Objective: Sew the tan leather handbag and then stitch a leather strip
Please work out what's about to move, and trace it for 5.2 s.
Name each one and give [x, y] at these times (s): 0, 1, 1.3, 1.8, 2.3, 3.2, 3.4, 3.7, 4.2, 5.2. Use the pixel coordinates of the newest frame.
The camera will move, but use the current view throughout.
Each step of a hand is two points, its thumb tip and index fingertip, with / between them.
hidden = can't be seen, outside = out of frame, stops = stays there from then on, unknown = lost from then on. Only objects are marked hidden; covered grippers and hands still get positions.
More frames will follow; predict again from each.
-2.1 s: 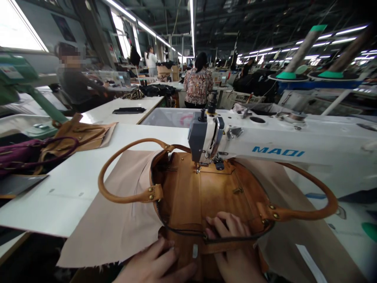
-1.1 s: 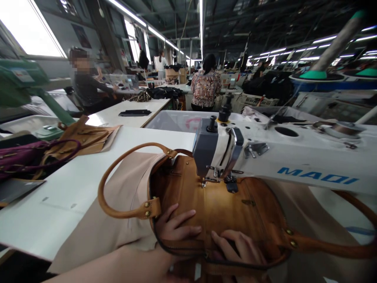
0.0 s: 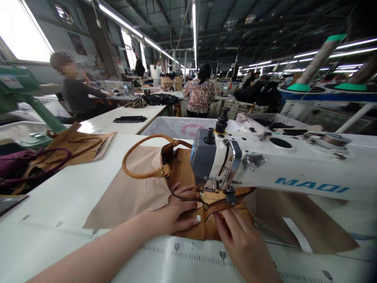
tan leather handbag with beige lining: [199, 200] [203, 200] [198, 199] [196, 198] [196, 193] [197, 192] [198, 192] [197, 191] [194, 185] [190, 169]
left hand: [197, 224]/[201, 209] [193, 248]/[202, 213] [189, 205]/[193, 205] [199, 238]/[205, 220] [198, 221]/[204, 211] [196, 217]/[199, 217] [197, 217]/[198, 217] [197, 218]/[201, 216] [195, 210]/[198, 209] [195, 203]/[198, 203]
right hand: [216, 218]/[215, 217] [236, 198]/[231, 195] [222, 228]/[215, 222] [214, 218]/[206, 205] [212, 208]/[205, 194] [210, 203]/[207, 196] [210, 204]/[205, 195] [210, 203]/[205, 195] [211, 197]/[205, 191] unknown

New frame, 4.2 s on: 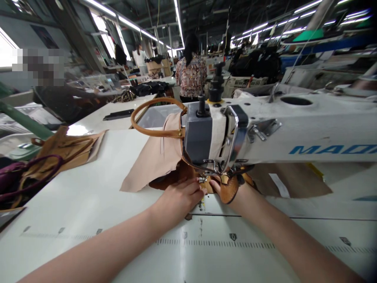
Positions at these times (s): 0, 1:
tan leather handbag with beige lining: [194, 171] [188, 156]

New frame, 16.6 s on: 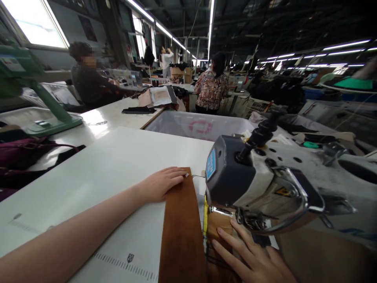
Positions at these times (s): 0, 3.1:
tan leather strip with studs: [181, 232] [197, 247]
left hand: [179, 194]/[188, 186] [200, 246]/[216, 236]

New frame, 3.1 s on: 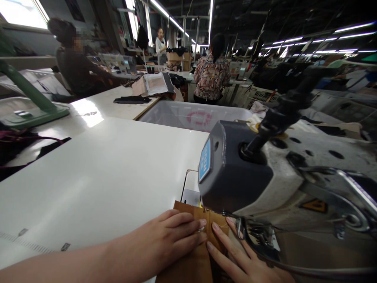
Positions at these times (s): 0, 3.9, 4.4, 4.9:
tan leather strip with studs: [188, 252] [188, 252] [160, 188] outside
left hand: [191, 252]/[210, 239] [181, 268]/[209, 256] [173, 224]/[188, 206] unknown

